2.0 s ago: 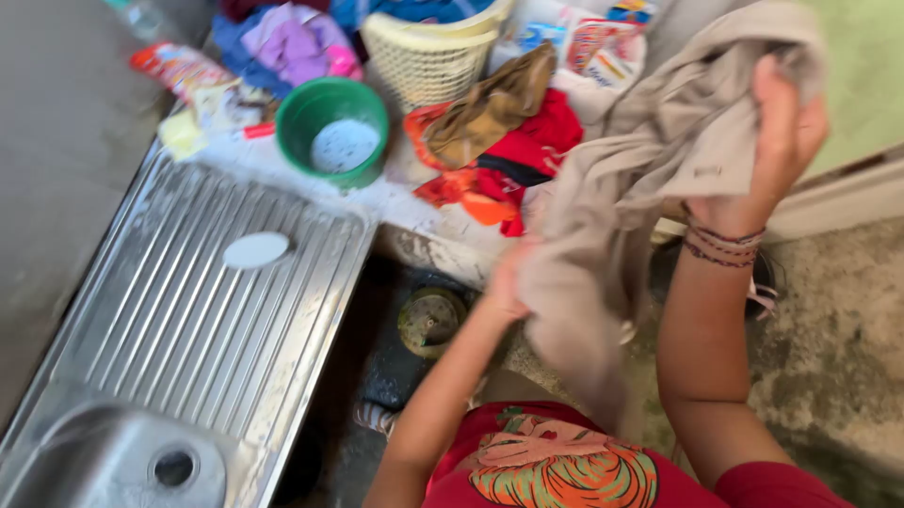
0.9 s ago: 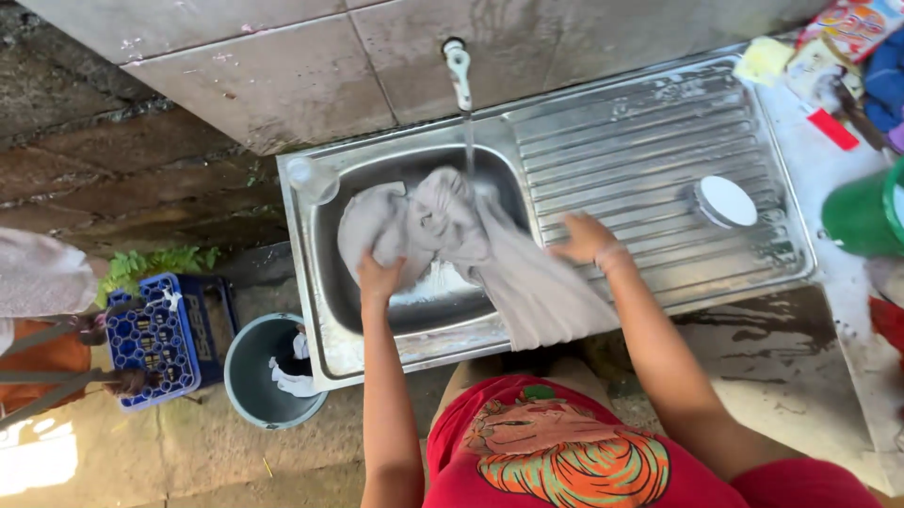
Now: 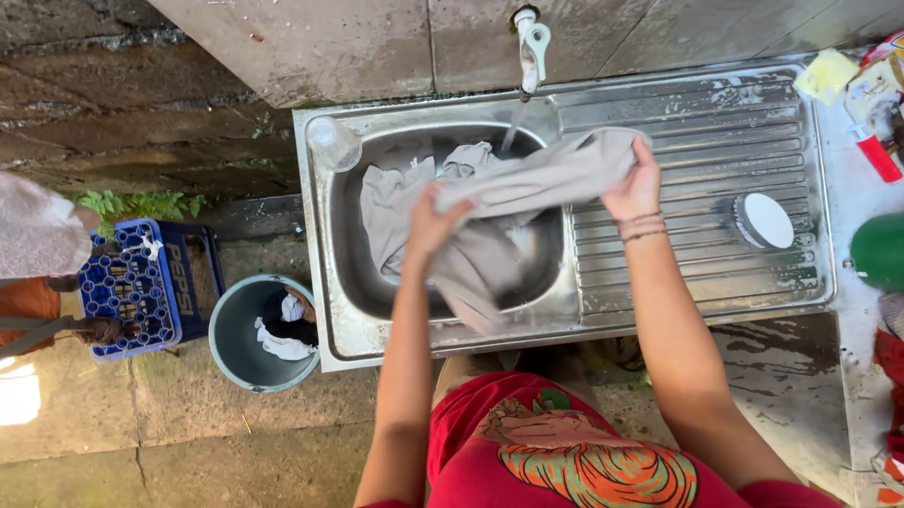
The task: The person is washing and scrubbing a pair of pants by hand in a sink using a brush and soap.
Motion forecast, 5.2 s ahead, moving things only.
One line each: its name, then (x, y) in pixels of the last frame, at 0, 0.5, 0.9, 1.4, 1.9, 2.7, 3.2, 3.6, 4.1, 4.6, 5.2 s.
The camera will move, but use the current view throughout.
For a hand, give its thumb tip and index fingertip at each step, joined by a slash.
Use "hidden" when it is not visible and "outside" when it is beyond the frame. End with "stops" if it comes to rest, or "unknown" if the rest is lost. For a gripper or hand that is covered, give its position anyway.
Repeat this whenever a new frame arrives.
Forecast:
beige-grey pants: (480, 212) (450, 243) (447, 251) (441, 247) (432, 224) (436, 236) (427, 249) (416, 240) (420, 225) (419, 249) (414, 243)
left hand: (471, 201)/(451, 192) (447, 319)/(444, 306) (522, 309)/(513, 295) (408, 312)/(402, 296) (484, 247)/(477, 231) (451, 238)/(444, 225) (471, 245)/(461, 251) (470, 183)/(471, 189) (462, 233)/(451, 209) (496, 233)/(485, 216) (495, 232)/(490, 210)
right hand: (636, 135)/(608, 127) (528, 227)/(533, 209) (493, 211)/(503, 179) (499, 167)/(485, 176) (528, 195)/(490, 134) (507, 216)/(496, 212) (508, 228)/(526, 230) (494, 254)/(490, 199) (503, 180)/(486, 174) (499, 207)/(505, 237) (454, 232)/(455, 223)

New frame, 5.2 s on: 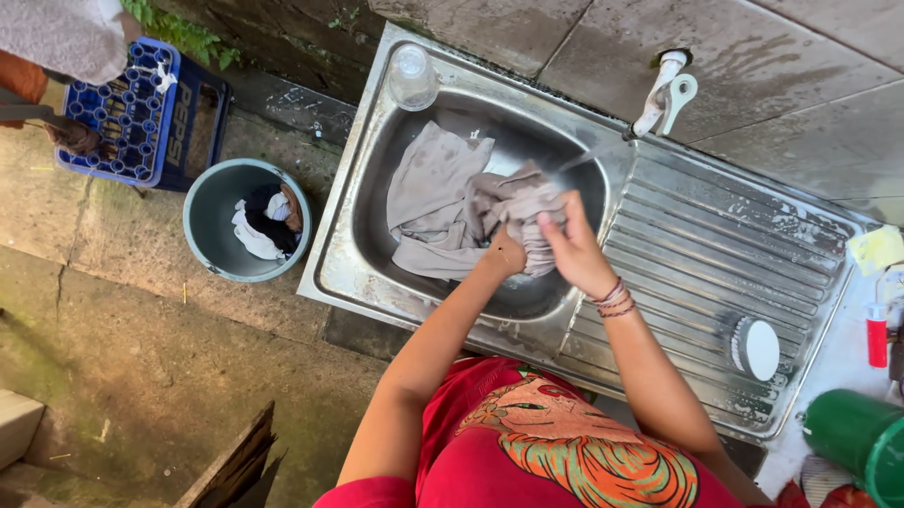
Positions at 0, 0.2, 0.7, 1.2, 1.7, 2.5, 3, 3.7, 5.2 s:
beige-grey pants: (477, 206) (490, 196) (473, 215) (473, 214) (457, 201) (478, 207) (489, 199) (500, 212) (519, 193)
left hand: (549, 231)/(555, 209) (557, 241)/(544, 222) (538, 301)/(528, 293) (511, 302)/(492, 293) (496, 227)/(488, 216) (583, 257)/(580, 231) (480, 217)/(466, 181) (508, 208)/(502, 206) (549, 196)/(546, 191)
right hand: (540, 217)/(544, 208) (592, 182)/(595, 171) (547, 231)/(545, 220) (504, 277)/(509, 274) (530, 198)/(527, 198) (534, 232)/(519, 222) (544, 239)/(537, 231) (563, 183)/(586, 167) (567, 228)/(592, 210)

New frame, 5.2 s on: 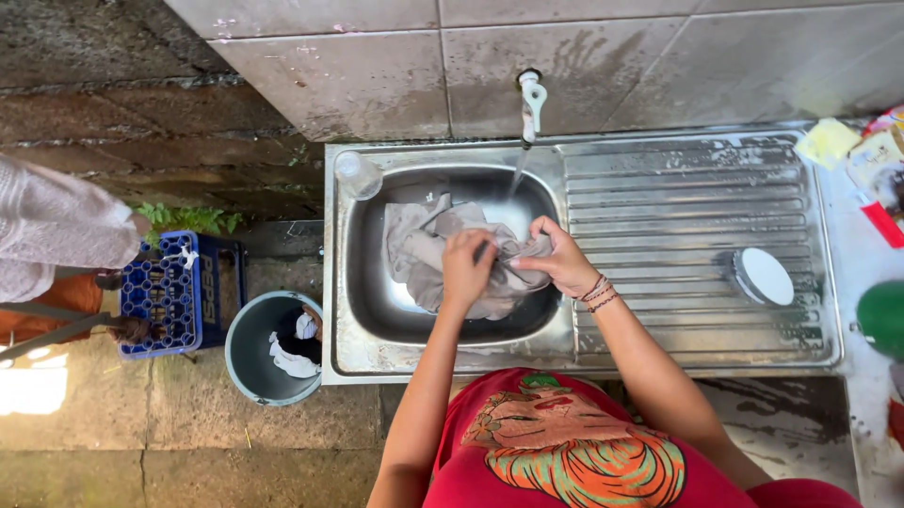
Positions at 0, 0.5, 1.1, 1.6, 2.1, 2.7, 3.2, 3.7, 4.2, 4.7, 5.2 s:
beige-grey pants: (466, 247) (446, 246) (475, 257) (487, 254) (476, 253) (489, 252) (462, 252) (465, 259) (472, 252) (474, 259) (465, 266)
left hand: (489, 241)/(487, 237) (488, 208)/(476, 226) (445, 250)/(448, 249) (503, 249)/(499, 244) (514, 255)/(516, 241) (479, 266)/(485, 257) (504, 276)/(495, 263) (436, 261)/(417, 249) (505, 272)/(487, 241) (492, 278)/(475, 262) (456, 239)/(441, 237)
right hand: (519, 261)/(533, 238) (497, 258)/(498, 242) (523, 236)/(532, 224) (544, 236)/(543, 229) (551, 234)/(561, 233) (591, 231)/(594, 229) (496, 272)/(509, 223) (516, 242)/(512, 242) (536, 244)/(532, 173) (528, 249)/(530, 238) (503, 250)/(501, 235)

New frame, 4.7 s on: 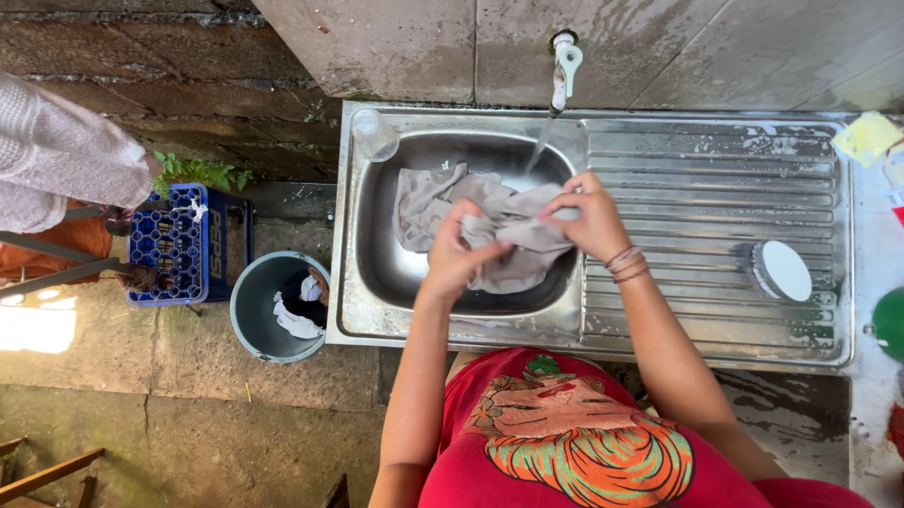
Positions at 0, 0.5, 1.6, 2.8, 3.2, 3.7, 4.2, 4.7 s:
beige-grey pants: (487, 226) (478, 233) (486, 234) (479, 206) (499, 196) (491, 183) (483, 181) (503, 172)
left hand: (505, 247)/(488, 229) (470, 204)/(455, 201) (469, 220)/(464, 203) (497, 225)/(473, 199) (488, 155)/(484, 150) (521, 156)/(513, 143) (501, 189)/(512, 178) (498, 116)/(490, 109)
right hand: (544, 219)/(548, 207) (519, 218)/(518, 202) (547, 203)/(546, 191) (542, 175)/(540, 165) (574, 167)/(592, 134) (567, 141)/(562, 142) (540, 183)/(533, 176) (553, 137)/(557, 132)

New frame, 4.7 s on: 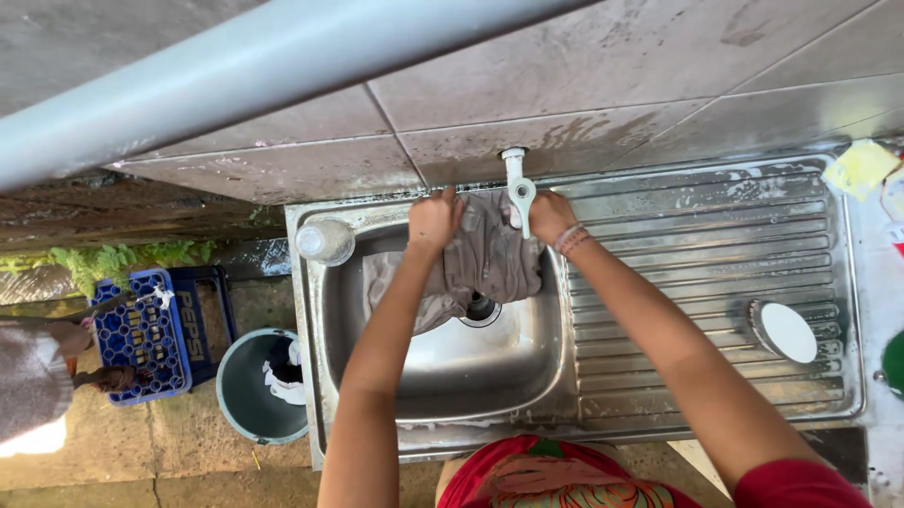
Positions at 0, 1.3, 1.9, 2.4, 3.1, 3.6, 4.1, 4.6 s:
beige-grey pants: (473, 257) (465, 256) (473, 279) (473, 304) (458, 325) (506, 128) (500, 294) (485, 280)
left hand: (460, 203)/(452, 194) (462, 210)/(449, 216) (424, 261)/(417, 242) (385, 275)/(404, 256) (301, 266)/(329, 219) outside (428, 303)/(441, 236) (449, 245)/(451, 227)
right hand: (520, 216)/(523, 210) (510, 204)/(513, 193) (544, 290)/(554, 273) (557, 224)/(568, 212) (609, 237)/(604, 237) outside (583, 326)/(556, 290) (507, 239)/(509, 231)

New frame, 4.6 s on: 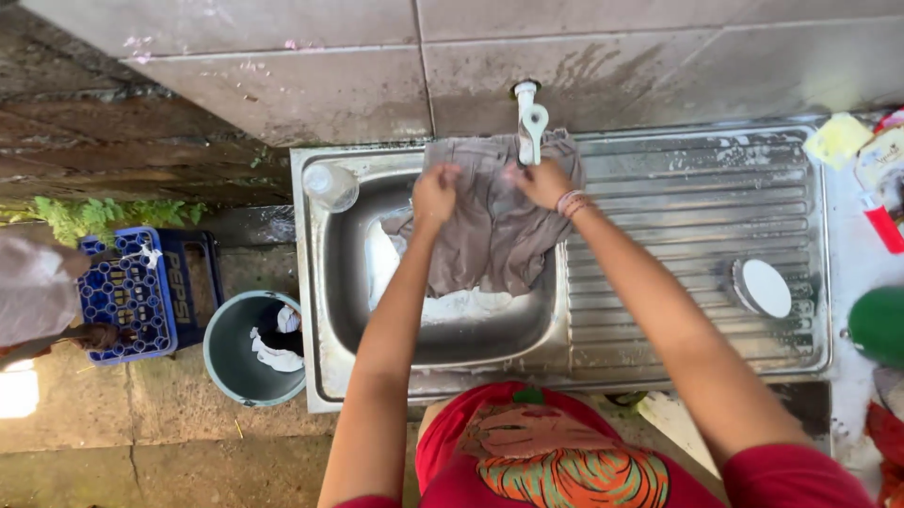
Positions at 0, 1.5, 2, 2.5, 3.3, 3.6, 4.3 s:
beige-grey pants: (487, 219) (475, 212) (471, 243) (478, 246) (481, 238) (484, 256) (465, 247)
white plastic tap handle: (535, 124) (535, 124) (535, 124) (535, 124) (554, 117) (579, 141) (579, 141)
left hand: (452, 181)/(455, 163) (502, 209)/(503, 183) (486, 247)/(476, 215) (467, 215)/(439, 213) (472, 223)/(462, 208) (456, 237)/(457, 222) (348, 155)/(348, 150)
right hand: (511, 177)/(514, 170) (541, 176)/(539, 170) (509, 197)/(500, 202) (529, 207)/(514, 196) (519, 157)/(572, 137) (539, 241)/(541, 234) (520, 235)/(560, 229)

